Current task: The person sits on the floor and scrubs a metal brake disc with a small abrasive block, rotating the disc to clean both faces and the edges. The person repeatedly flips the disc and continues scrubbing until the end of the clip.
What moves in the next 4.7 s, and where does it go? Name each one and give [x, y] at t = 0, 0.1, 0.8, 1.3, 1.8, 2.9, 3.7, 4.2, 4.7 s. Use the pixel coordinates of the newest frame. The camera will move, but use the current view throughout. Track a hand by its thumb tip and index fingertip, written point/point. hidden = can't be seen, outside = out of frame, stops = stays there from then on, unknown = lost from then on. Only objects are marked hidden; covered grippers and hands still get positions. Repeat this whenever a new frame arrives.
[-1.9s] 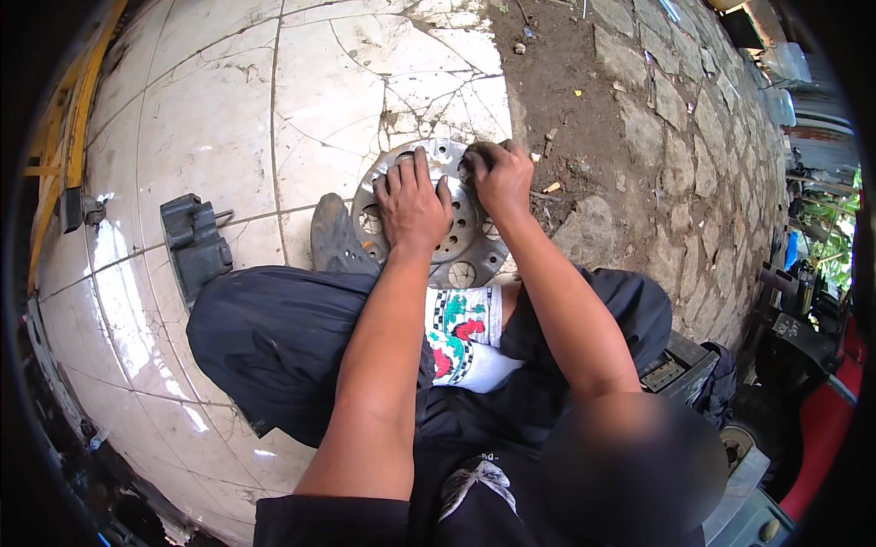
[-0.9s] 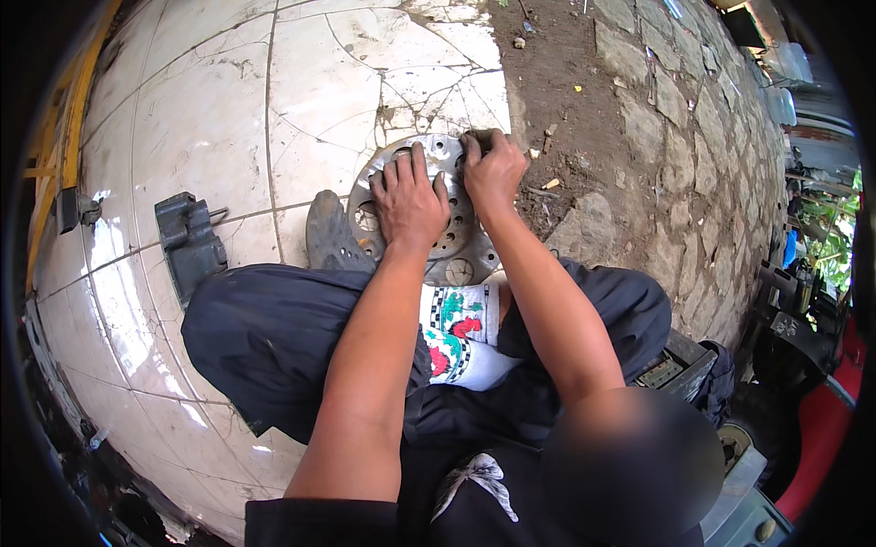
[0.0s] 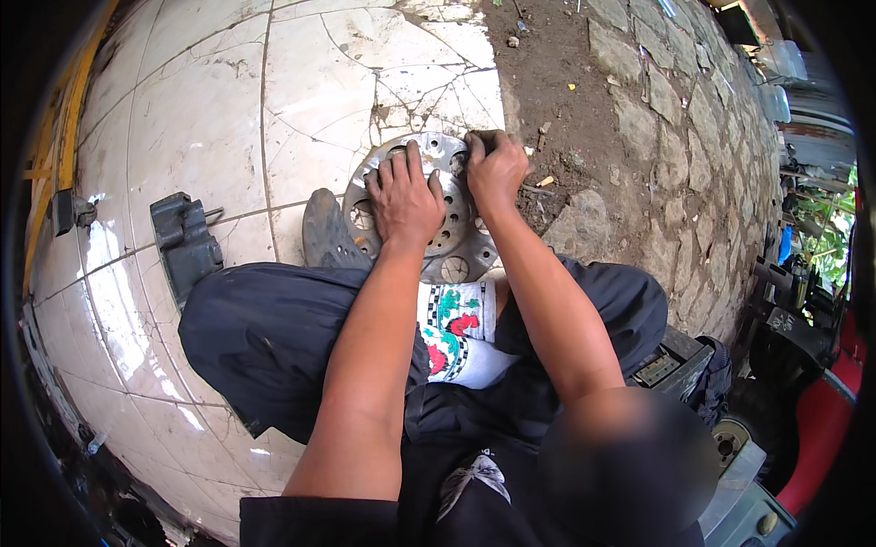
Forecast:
perforated metal brake disc: [423, 211] [426, 208] [423, 211] [424, 210] [424, 208] [424, 210] [435, 191] [452, 194] [466, 242]
small dark abrasive pad: [485, 139] [489, 140] [489, 138] [476, 134] [473, 129] [475, 116] [576, 174] [582, 171] [568, 179]
left hand: [434, 175]/[408, 142] [438, 173]/[412, 140] [436, 172]/[410, 138] [438, 172]/[412, 139] [434, 172]/[412, 139] [429, 173]/[413, 139] [445, 166]/[388, 107] [458, 165]/[403, 108] [473, 212]/[447, 179]
right hand: [475, 136]/[486, 140] [478, 139]/[489, 142] [477, 135]/[486, 140] [461, 138]/[472, 140] [461, 128]/[470, 131] [464, 116]/[478, 119] [586, 155]/[578, 155] [588, 156]/[577, 155] [562, 169]/[565, 159]

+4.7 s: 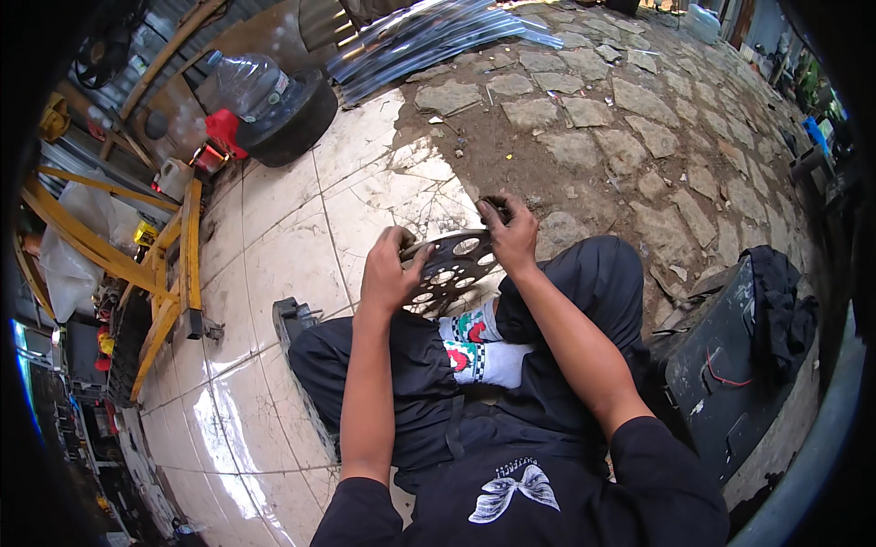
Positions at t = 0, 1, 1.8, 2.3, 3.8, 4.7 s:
small dark abrasive pad: [494, 209] [482, 209] [483, 211] [466, 221] [468, 209] [466, 218]
left hand: [428, 246]/[412, 238] [449, 244]/[446, 245] [441, 246]/[439, 247] [434, 245]/[432, 245] [434, 249]/[431, 250] [437, 256]/[434, 254]
right hand: [481, 205]/[488, 200] [465, 206]/[472, 203] [465, 207]/[472, 201] [451, 221]/[457, 213] [453, 209]/[461, 200] [452, 215]/[459, 210]

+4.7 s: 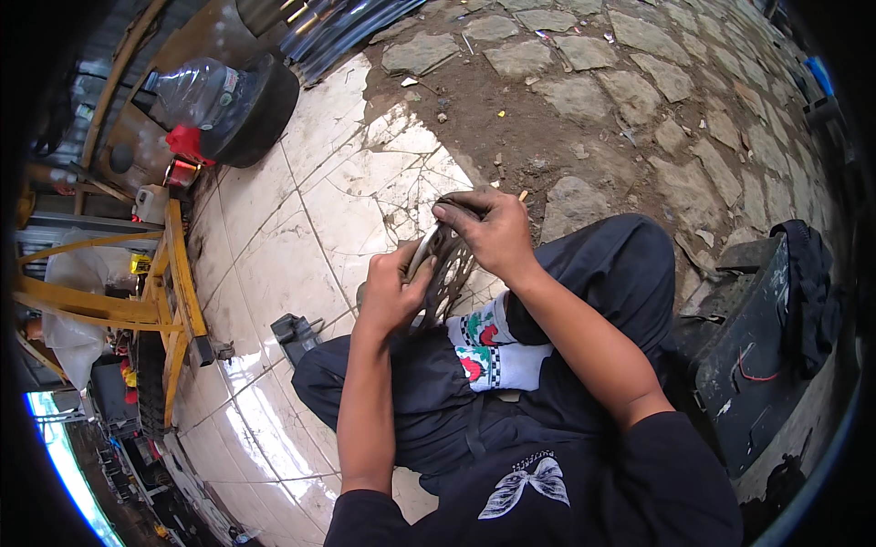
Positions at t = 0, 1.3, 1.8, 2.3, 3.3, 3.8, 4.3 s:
perforated metal brake disc: [438, 267] [461, 258] [469, 257] [464, 256] [459, 258] [451, 270] [458, 262]
small dark abrasive pad: [458, 208] [486, 195] [500, 192] [500, 190] [514, 186] [472, 211] [504, 206]
left hand: [431, 258]/[427, 253] [447, 275]/[449, 252] [455, 279]/[458, 255] [451, 275]/[451, 254] [432, 265]/[431, 245] [443, 260]/[436, 246] [438, 266]/[436, 257]
right hand: [441, 207]/[449, 197] [463, 201]/[475, 198] [473, 199]/[481, 193] [477, 185]/[484, 183] [514, 160]/[505, 171] [459, 207]/[469, 201] [487, 199]/[495, 202]

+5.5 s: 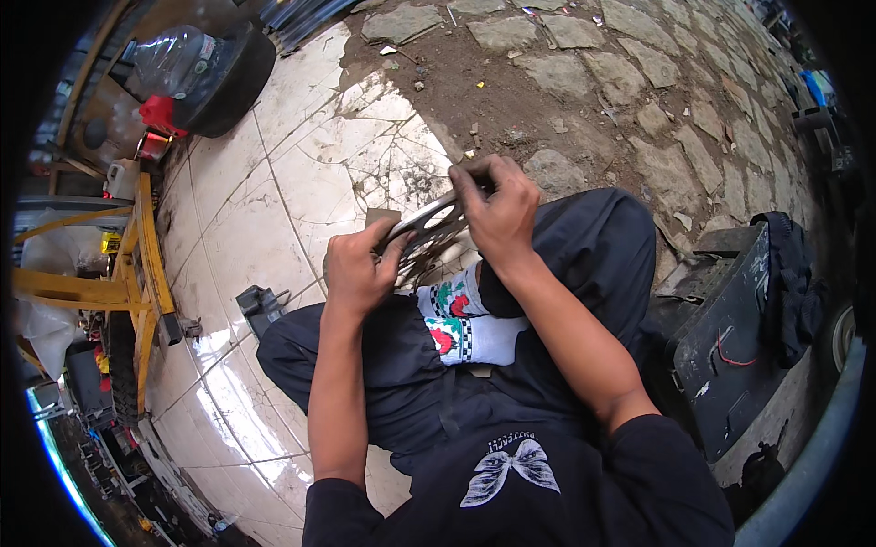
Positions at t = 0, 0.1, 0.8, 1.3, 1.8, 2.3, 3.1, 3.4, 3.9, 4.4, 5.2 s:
perforated metal brake disc: [431, 234] [433, 231] [425, 232] [431, 230] [415, 234] [417, 222] [423, 230] [420, 223] [423, 212] [434, 220] [434, 228]
small dark abrasive pad: [475, 179] [490, 177] [465, 175] [485, 167] [443, 176] [490, 156] [453, 171] [450, 169] [462, 179] [464, 179] [452, 224]
left hand: [409, 234]/[402, 224] [410, 233]/[403, 223] [404, 230]/[397, 223] [404, 223]/[396, 217] [400, 223]/[393, 218] [380, 209]/[376, 206] [412, 241]/[409, 226] [418, 237]/[414, 225] [422, 229]/[414, 223] [431, 236]/[425, 229] [435, 245]/[430, 243]
right hand: [457, 174]/[470, 174] [466, 172]/[479, 172] [447, 170]/[458, 175] [465, 160]/[475, 158] [425, 172]/[434, 167] [479, 146]/[488, 148] [428, 176]/[436, 163] [423, 183]/[423, 165] [439, 188]/[443, 173] [441, 195]/[444, 179] [439, 225]/[436, 215]

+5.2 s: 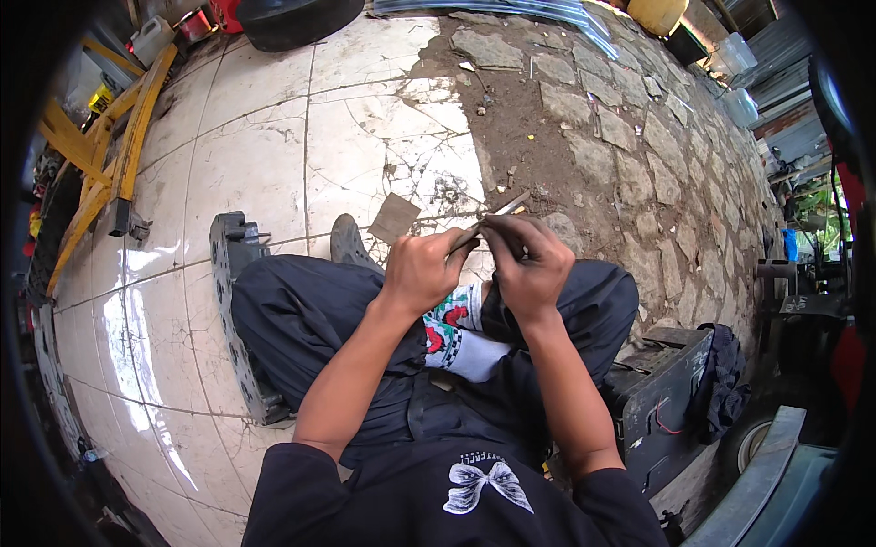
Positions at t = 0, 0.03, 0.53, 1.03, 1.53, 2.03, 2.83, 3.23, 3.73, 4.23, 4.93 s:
perforated metal brake disc: [476, 228] [478, 228] [467, 220] [460, 221] [479, 220] [484, 214] [489, 209] [491, 213] [482, 210] [477, 213] [490, 209]
small dark abrasive pad: [505, 231] [506, 230] [491, 219] [561, 208] [536, 195] [549, 197] [525, 205] [545, 190] [521, 198] [529, 183] [550, 174]
left hand: [471, 243]/[465, 240] [471, 243]/[465, 239] [465, 235]/[458, 228] [438, 222]/[431, 216] [454, 220]/[452, 189] [447, 225]/[448, 209] [469, 236]/[474, 219] [472, 243]/[476, 224] [470, 234]/[473, 215] [467, 242]/[469, 225] [464, 235]/[463, 222]
right hand: [492, 227]/[496, 217] [497, 220]/[501, 210] [487, 211]/[492, 199] [561, 190]/[557, 190] [537, 184]/[533, 180] [540, 186]/[539, 181] [510, 191]/[514, 194] [516, 188]/[523, 194] [491, 193]/[500, 196] [513, 181]/[518, 185] [539, 164]/[540, 172]

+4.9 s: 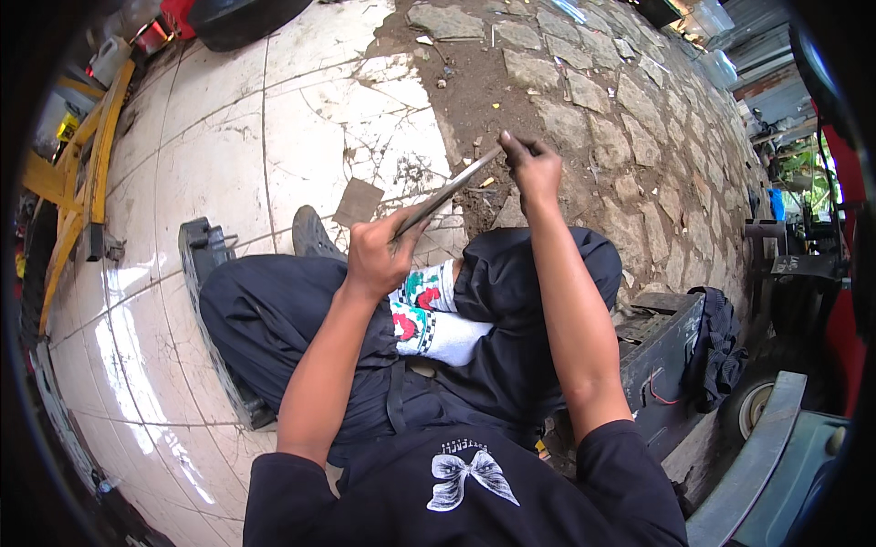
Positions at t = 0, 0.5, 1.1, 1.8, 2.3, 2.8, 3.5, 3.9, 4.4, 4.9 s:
perforated metal brake disc: [448, 191] [419, 191] [423, 197] [429, 205] [432, 193] [436, 196] [418, 189] [400, 180] [407, 189] [392, 188]
small dark abrasive pad: [513, 148] [488, 153] [498, 159] [474, 171] [484, 156] [489, 157] [451, 170] [518, 152] [499, 146] [498, 149]
left hand: [422, 222]/[421, 208] [387, 207]/[384, 185] [405, 214]/[404, 178] [418, 223]/[421, 204] [418, 217]/[418, 201] [417, 221]/[418, 203] [401, 208]/[400, 196] [351, 181]/[352, 174] [350, 183]/[358, 183] [343, 191]/[343, 193]
right hand: [500, 138]/[502, 146] [483, 136]/[480, 141] [486, 144]/[486, 142] [444, 173]/[452, 166] [449, 160]/[457, 151] [454, 159]/[464, 151] [440, 163]/[448, 155] [523, 136]/[517, 140] [502, 127]/[497, 132] [497, 132]/[493, 136]

